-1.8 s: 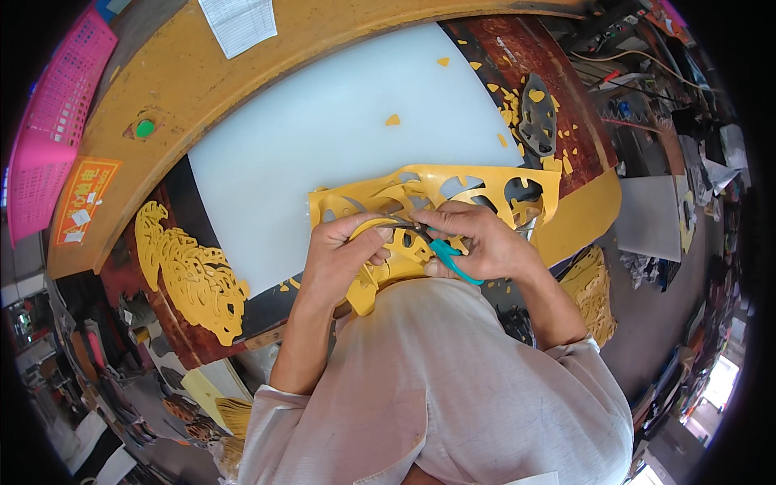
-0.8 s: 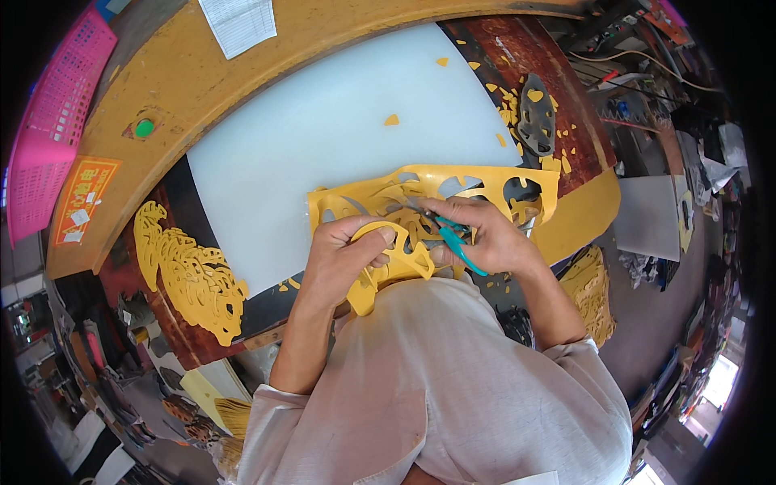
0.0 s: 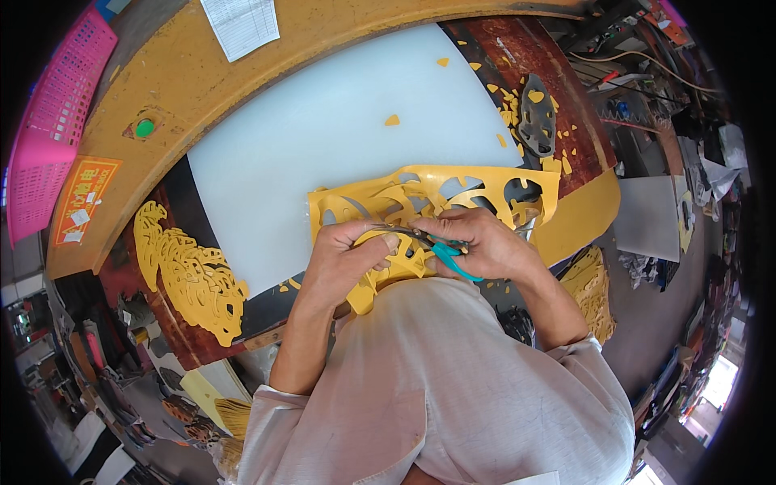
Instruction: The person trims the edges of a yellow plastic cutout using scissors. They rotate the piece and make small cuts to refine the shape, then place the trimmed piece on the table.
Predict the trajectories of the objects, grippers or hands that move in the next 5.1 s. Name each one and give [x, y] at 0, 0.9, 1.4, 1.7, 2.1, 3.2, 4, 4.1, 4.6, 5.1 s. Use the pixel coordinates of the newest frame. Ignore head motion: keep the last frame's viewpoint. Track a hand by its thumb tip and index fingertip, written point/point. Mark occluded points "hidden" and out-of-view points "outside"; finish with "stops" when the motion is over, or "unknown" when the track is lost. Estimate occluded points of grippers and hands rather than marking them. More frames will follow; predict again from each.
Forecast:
teal-handled scissors: [436, 245] [433, 238] [436, 244] [447, 213] [447, 217] [438, 210] [443, 216] [453, 207] [486, 213] [454, 213]
small yellow plastic cutout: [400, 252] [400, 253] [403, 257] [402, 254] [404, 253] [279, 201] [184, 292] [194, 304] hidden hidden
large perforated yellow plastic sheet: [434, 194] [434, 194] [434, 194] [434, 194] [434, 194] [434, 194] [434, 194] [434, 194] [428, 222] [417, 220]
left hand: [391, 235]/[395, 238] [390, 233]/[393, 235] [392, 237]/[394, 239] [391, 236]/[392, 242] [394, 235]/[395, 243] [228, 196]/[266, 178] [148, 266]/[158, 264] [162, 268]/[160, 263] [403, 202]/[400, 188] [362, 201]/[363, 206]
right hand: [434, 265]/[414, 222] [435, 259]/[408, 219] [439, 258]/[410, 225] [439, 234]/[428, 196] [438, 240]/[426, 197] [423, 232]/[420, 197] [425, 234]/[423, 200] [441, 229]/[439, 197] [471, 227]/[476, 195] [444, 226]/[444, 196]

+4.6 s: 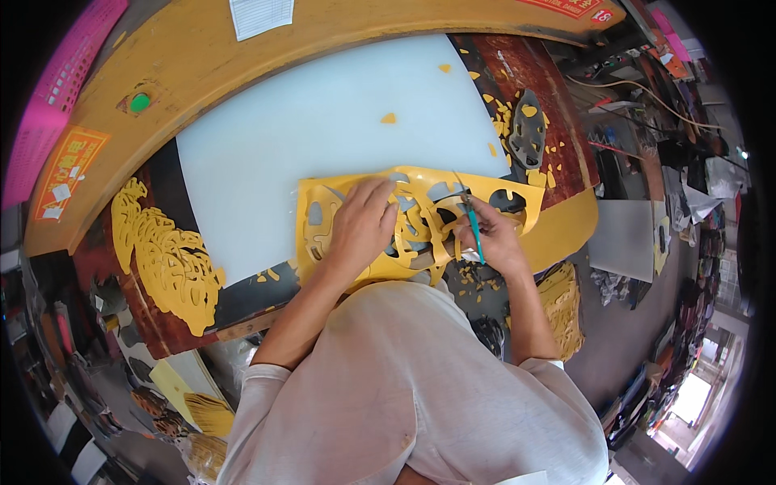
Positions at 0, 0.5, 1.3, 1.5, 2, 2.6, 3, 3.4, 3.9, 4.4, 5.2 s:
teal-handled scissors: [472, 218] [441, 215] [413, 248] [380, 248] [377, 243] [414, 243] [309, 126] [377, 259] [381, 275] [384, 274] [368, 272]
large perforated yellow plastic sheet: [418, 221] [405, 223] [418, 207] [418, 207] [418, 207] [387, 227] [373, 198] [354, 200] [363, 216] [367, 215] [353, 220]
left hand: [394, 199]/[392, 185] [349, 196]/[349, 201] [380, 237]/[379, 232] [370, 226]/[394, 238] [377, 215]/[382, 224] [361, 193]/[354, 199] [203, 165]/[214, 180] [285, 224]/[296, 227] [308, 224]/[312, 232] [309, 225]/[316, 221] [283, 224]/[291, 241]
right hand: [456, 230]/[463, 200] [430, 228]/[431, 198] [428, 247]/[406, 265] [397, 251]/[381, 272] [374, 251]/[378, 204] [395, 248]/[420, 227] [325, 161]/[332, 103] [361, 285]/[360, 237] [386, 297]/[367, 259] [390, 293]/[372, 260] [364, 299]/[349, 256]

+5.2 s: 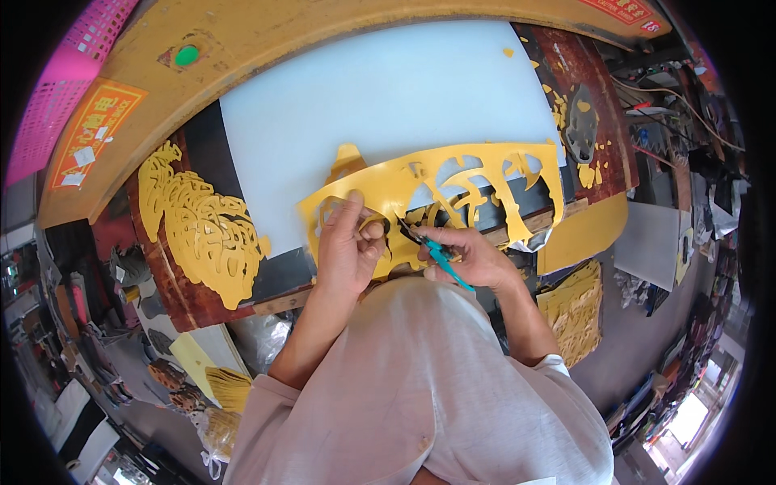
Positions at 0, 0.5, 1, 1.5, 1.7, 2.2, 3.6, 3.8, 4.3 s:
teal-handled scissors: [433, 250] [432, 262] [436, 267] [437, 259] [440, 253] [436, 251] [454, 259] [469, 244] [482, 209]
large perforated yellow plastic sheet: [430, 194] [448, 197] [458, 199] [450, 198] [442, 204] [423, 207] [446, 202] [447, 200] [439, 197]
left hand: [350, 193]/[356, 211] [381, 223]/[388, 224] [394, 229]/[407, 231] [415, 243]/[414, 236] [404, 245]/[408, 250] [398, 254]/[405, 269] [376, 151]/[351, 158] [372, 167]/[348, 183] [384, 176]/[389, 173]
right hand: [427, 277]/[412, 232] [418, 285]/[418, 235] [420, 294]/[420, 234] [427, 288]/[421, 236] [438, 280]/[419, 240] [445, 272]/[419, 252] [446, 283]/[433, 245] [461, 274]/[451, 236] [468, 233]/[460, 193]

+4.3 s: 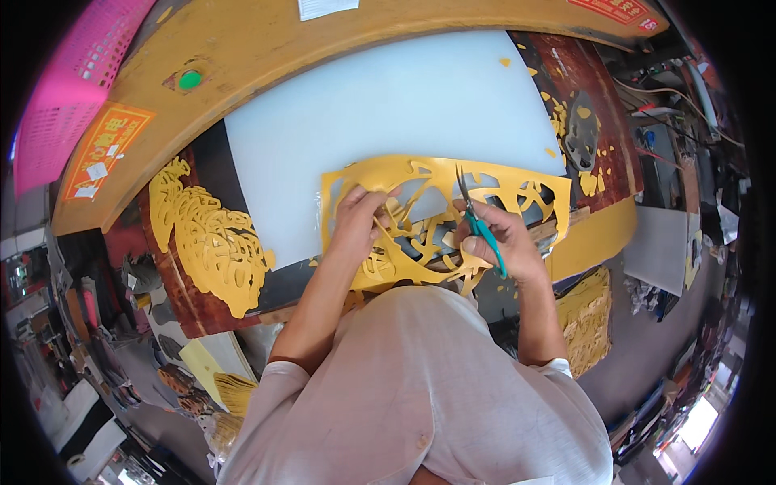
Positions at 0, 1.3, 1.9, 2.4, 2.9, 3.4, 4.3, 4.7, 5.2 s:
teal-handled scissors: [475, 223] [425, 216] [456, 215] [441, 240] [436, 248] [437, 251] [445, 214] [456, 194] [453, 174]
large perforated yellow plastic sheet: [434, 212] [434, 220] [425, 218] [428, 203] [421, 204] [417, 204] [493, 209] stops
yellow plastic cutout with untrimmed edge: hidden hidden hidden hidden hidden hidden [395, 238] [318, 131] [398, 195]
left hand: [382, 192]/[387, 188] [379, 207]/[392, 223] [391, 243]/[394, 232] [391, 263]/[400, 251] [385, 259]/[394, 252] [392, 266]/[404, 257] [386, 241]/[396, 237] [311, 150]/[324, 147] [397, 226]/[402, 211]
right hand: [461, 248]/[454, 207] [418, 229]/[407, 222] [451, 240]/[435, 203] [448, 268]/[424, 239] [441, 271]/[419, 247] [439, 270]/[417, 249] [438, 236]/[424, 211] [439, 216]/[438, 180] [432, 170]/[438, 164]

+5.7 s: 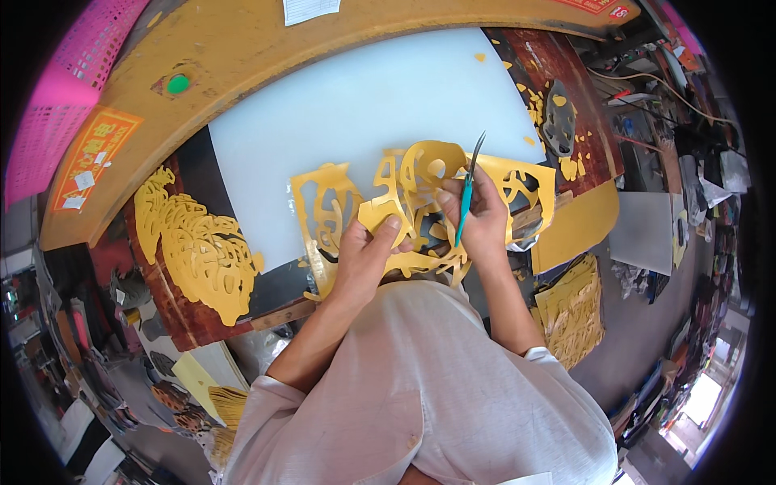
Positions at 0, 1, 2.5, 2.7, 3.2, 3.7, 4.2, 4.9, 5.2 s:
teal-handled scissors: [468, 192] [448, 216] [461, 257] [459, 259] [455, 262] [453, 264] [453, 265] [439, 262] [439, 266]
yellow plastic cutout with untrimmed edge: [406, 194] [420, 233] [419, 219] [421, 219] [422, 219] [423, 221] [425, 223] [411, 215] [411, 221]
left hand: [397, 217]/[398, 208] [411, 249]/[414, 241] [405, 228]/[405, 244] [409, 234]/[406, 249] [413, 239]/[409, 259] [415, 244]/[415, 259] [421, 249]/[419, 263] [398, 238]/[400, 238] [397, 244]/[402, 248]
right hand: [442, 193]/[463, 165] [435, 240]/[426, 220] [459, 284]/[436, 253] [454, 285]/[432, 254] [449, 290]/[423, 254] [446, 291]/[423, 256] [443, 287]/[418, 248] [430, 276]/[425, 245] [431, 280]/[425, 252]

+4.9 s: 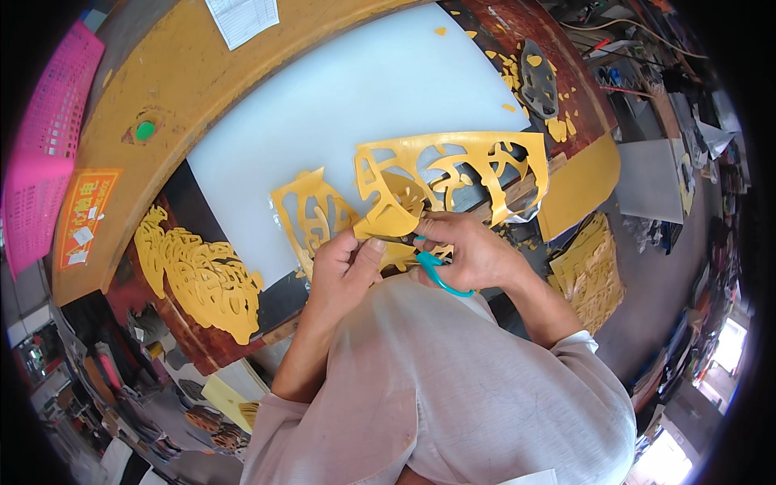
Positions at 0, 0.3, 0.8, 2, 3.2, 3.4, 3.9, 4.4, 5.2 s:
teal-handled scissors: [426, 255] [428, 258] [425, 262] [417, 272] [482, 267] [468, 249] [482, 229] [459, 198] [430, 195]
yellow plastic cutout with untrimmed edge: [389, 211] [390, 217] [394, 224] [399, 228] [445, 241] [436, 226] [419, 210] [397, 204] [397, 205]
left hand: [379, 238]/[383, 236] [380, 244]/[388, 246] [391, 254]/[397, 264] [404, 280]/[403, 292] [437, 258]/[439, 240] [431, 245]/[429, 222] [407, 231]/[414, 214] [384, 209]/[400, 209] [389, 201]/[400, 209]
right hand: [418, 271]/[409, 239] [421, 274]/[411, 246] [420, 274]/[423, 256] [425, 277]/[394, 245] [467, 279]/[475, 254] [456, 262]/[462, 227] [456, 231]/[456, 203] [433, 223]/[435, 183] [419, 211]/[423, 172]

